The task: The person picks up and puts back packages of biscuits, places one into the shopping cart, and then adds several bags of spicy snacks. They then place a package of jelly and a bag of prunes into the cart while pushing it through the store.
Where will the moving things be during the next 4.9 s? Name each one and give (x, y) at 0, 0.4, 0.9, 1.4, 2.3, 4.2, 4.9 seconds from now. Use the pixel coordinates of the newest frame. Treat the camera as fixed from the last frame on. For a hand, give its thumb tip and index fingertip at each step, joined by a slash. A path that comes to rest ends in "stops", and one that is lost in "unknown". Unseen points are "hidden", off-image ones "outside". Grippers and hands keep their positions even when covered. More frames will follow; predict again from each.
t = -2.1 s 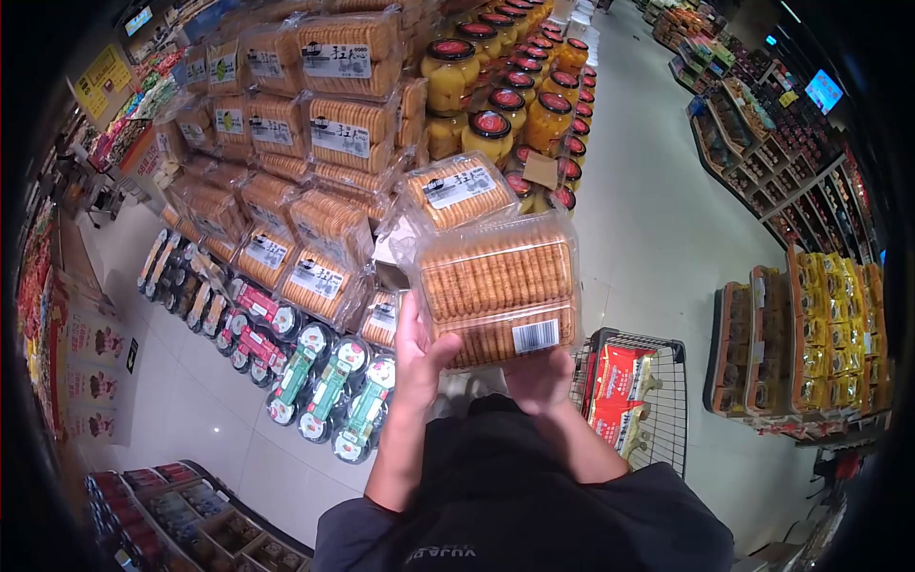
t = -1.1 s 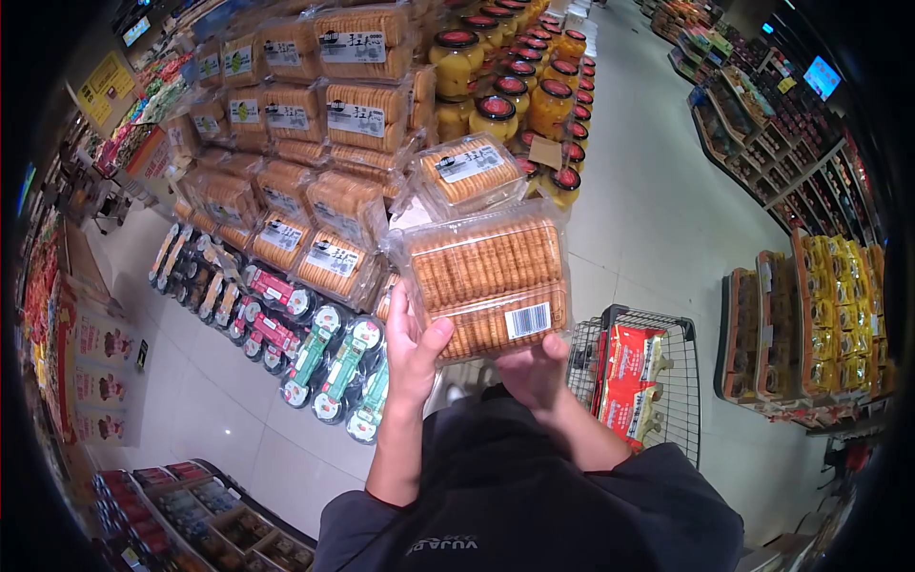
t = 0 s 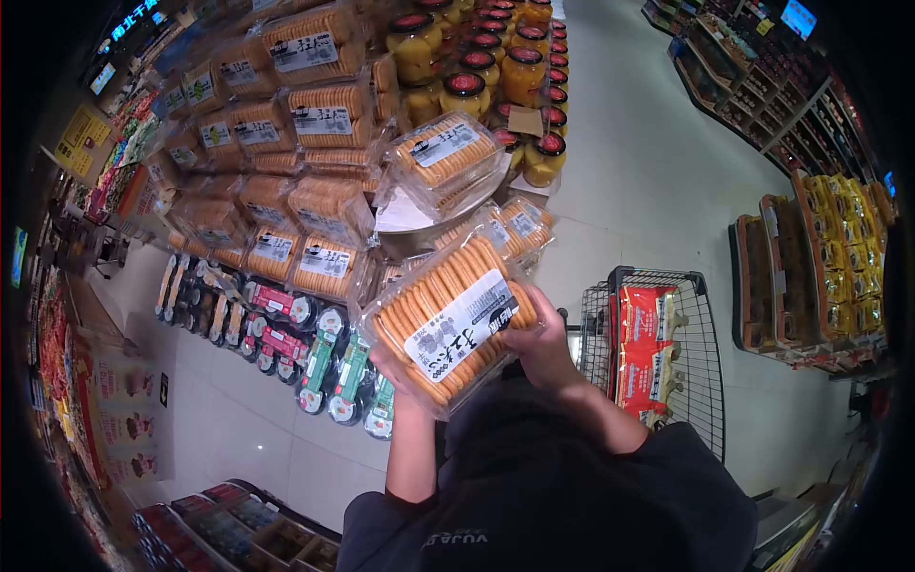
clear package of biscuits: (450, 320) (499, 350) (505, 288) (434, 108) (512, 122) hidden hidden
shopping cart: (658, 350) (658, 350) (658, 350) (658, 350) (692, 376) (744, 272) (741, 172)
left hand: (362, 340)/(421, 290) (464, 356)/(466, 319) (464, 339)/(432, 302) (428, 150)/(407, 134) (199, 299)/(190, 239) (799, 156)/(792, 90) (692, 229)/(680, 222)
right hand: (501, 334)/(505, 282) (555, 308)/(543, 270) (541, 315)/(542, 281) (485, 114)/(488, 100) (607, 327)/(631, 309) (749, 355)/(743, 363) (739, 268)/(746, 268)

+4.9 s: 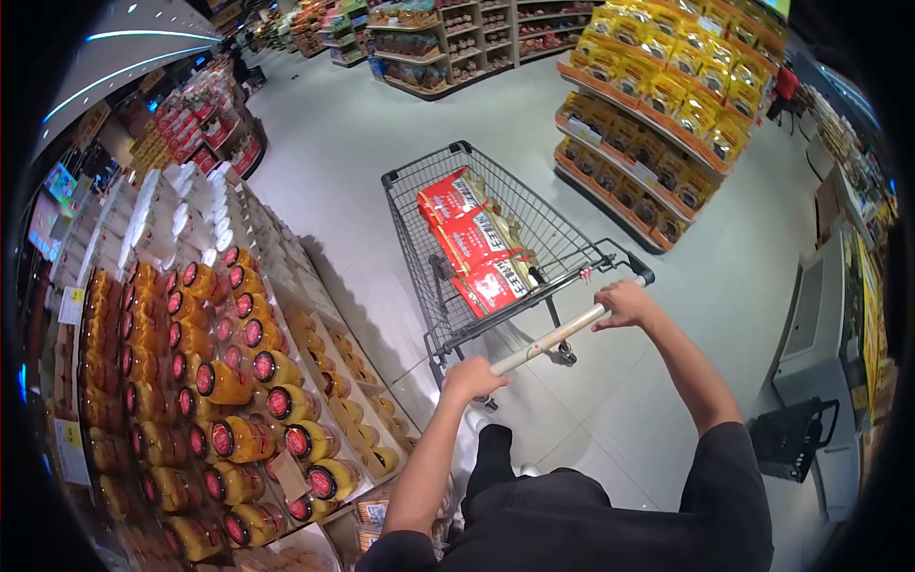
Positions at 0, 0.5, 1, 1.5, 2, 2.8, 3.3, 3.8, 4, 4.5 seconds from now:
shopping cart: (493, 257) (418, 179) (385, 131) (349, 113) (325, 99) (318, 83) (308, 80) (297, 77) stops
left hand: (506, 384)/(488, 388) (417, 284)/(411, 285) (379, 198)/(373, 202) (345, 160)/(338, 165) (321, 133)/(319, 137) (314, 110)/(311, 114) (305, 99)/(301, 104) (290, 96)/(288, 99) (294, 89)/(292, 93) (304, 65)/(305, 67)
right hand: (596, 331)/(604, 307) (520, 238)/(526, 233) (456, 159)/(462, 156) (405, 126)/(410, 124) (375, 106)/(379, 104) (351, 85)/(353, 84) (337, 78)/(340, 77) (318, 78)/(319, 75) (319, 71)/(322, 70) (314, 61)/(312, 60)

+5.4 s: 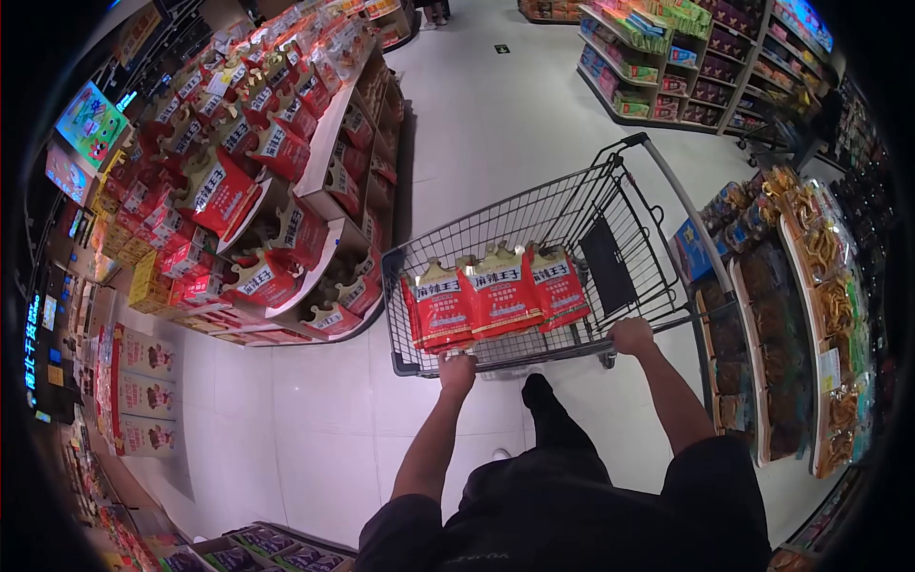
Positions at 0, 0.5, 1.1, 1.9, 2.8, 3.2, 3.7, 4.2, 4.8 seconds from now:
shopping cart: (522, 279) (503, 191) (490, 139) (472, 102) (457, 73) stops
red crown-shaped spicy snack bag: (500, 290) (500, 290) (500, 290) (500, 290) (449, 86) (407, 66) (352, 77) (338, 101) (343, 92)
left hand: (468, 367)/(473, 368) (460, 250)/(451, 227) (450, 167)/(443, 148) (442, 110)/(434, 113) (447, 103)/(445, 107) (406, 81)/(410, 86) (351, 88)/(347, 94) (333, 113)/(333, 118) (341, 102)/(339, 108)
right hand: (620, 344)/(614, 342) (562, 224)/(558, 200) (533, 146)/(525, 128) (472, 115)/(479, 121) (468, 89)/(470, 89) (440, 66)/(439, 68) (379, 70)/(376, 73) (359, 94)/(361, 96) (365, 88)/(364, 89)

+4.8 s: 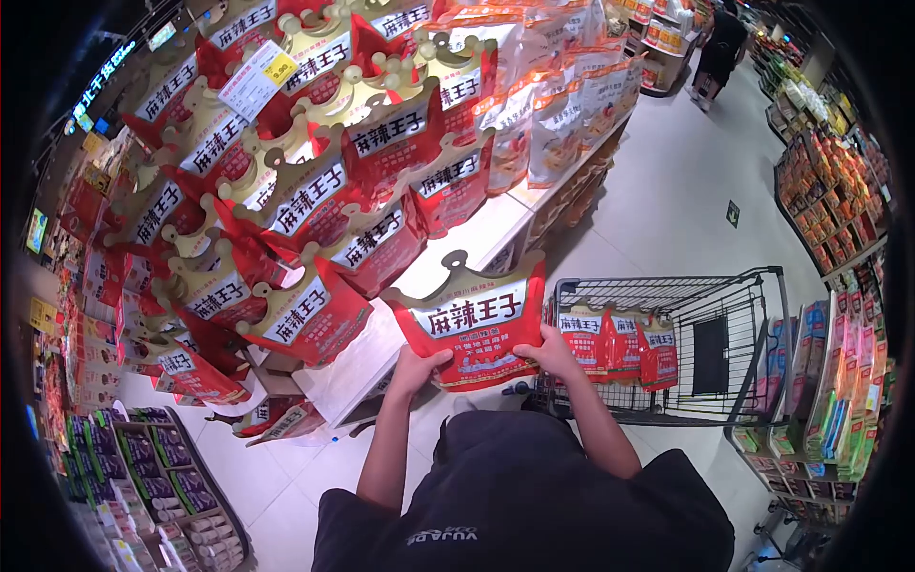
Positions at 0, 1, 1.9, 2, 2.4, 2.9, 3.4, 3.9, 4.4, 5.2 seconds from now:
red crown-shaped spicy snack bag: (473, 323) (469, 199) stops
red crown-shaped spicy snack bag: (580, 339) (592, 327) (610, 311) (619, 305) (587, 286) (435, 331) (379, 326) stops
left hand: (450, 352)/(446, 343) (450, 236)/(437, 238) (526, 380)/(525, 381) (531, 372)/(530, 373) (559, 322)/(556, 312) (423, 379)/(410, 368) (375, 370)/(359, 367) (373, 369)/(361, 367) stops
right hand: (515, 350)/(518, 332) (602, 361)/(608, 357) (634, 323)/(633, 321) (645, 320)/(646, 315) (637, 333)/(639, 313) (483, 359)/(485, 341) (414, 338)/(419, 323) (416, 339)/(420, 324) (419, 339)/(422, 319) (423, 336)/(425, 317)

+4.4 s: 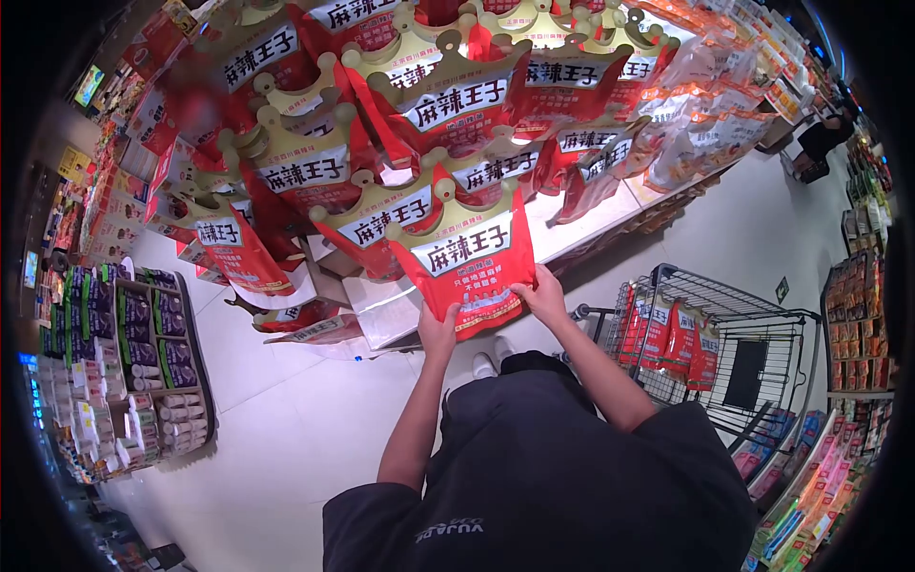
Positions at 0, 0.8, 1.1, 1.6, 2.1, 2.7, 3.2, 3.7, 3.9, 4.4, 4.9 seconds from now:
red crown-shaped spicy snack bag: (469, 260) (471, 265) (467, 257) (464, 224) (527, 221) (502, 279) (476, 271) (467, 251) (467, 254) (466, 255) (465, 247)
left hand: (457, 304)/(439, 297) (460, 302)/(445, 294) (443, 301)/(435, 296) (391, 289)/(404, 282) (401, 334)/(417, 290) (373, 409)/(400, 341) (381, 408)/(400, 338) unknown
right hand: (514, 287)/(522, 268) (522, 286)/(527, 267) (538, 277)/(533, 252) (557, 274)/(545, 230) (639, 285)/(616, 229) (636, 309)/(595, 244) (618, 302)/(579, 237) (599, 284)/(567, 231) (598, 277)/(563, 231) (597, 273)/(558, 227) (590, 279)/(560, 223)

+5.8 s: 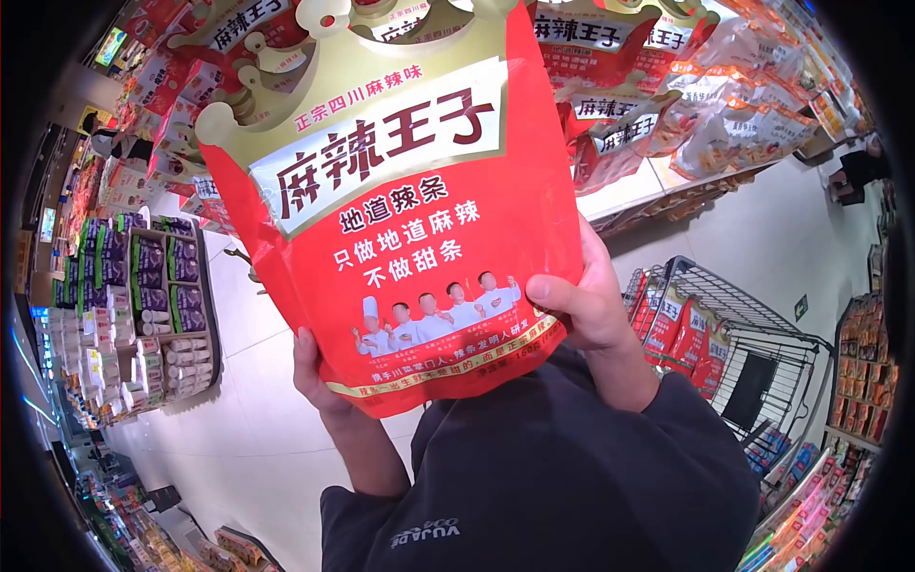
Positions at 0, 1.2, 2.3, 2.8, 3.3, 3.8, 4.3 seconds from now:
red crown-shaped spicy snack bag: (400, 214) (392, 216) (418, 198) (429, 201) (444, 164) (442, 237) (488, 176)
left hand: (289, 330)/(323, 284) (322, 277)/(386, 206) (393, 290)/(382, 260) (347, 276)/(374, 255) (379, 280)/(334, 253) (445, 303)/(439, 266) (469, 209)/(446, 218)
right hand: (537, 282)/(524, 197) (515, 252)/(520, 190) (529, 242)/(516, 216) (542, 224)/(526, 211) (531, 245)/(520, 226) (500, 254)/(530, 182) (553, 254)/(554, 240)

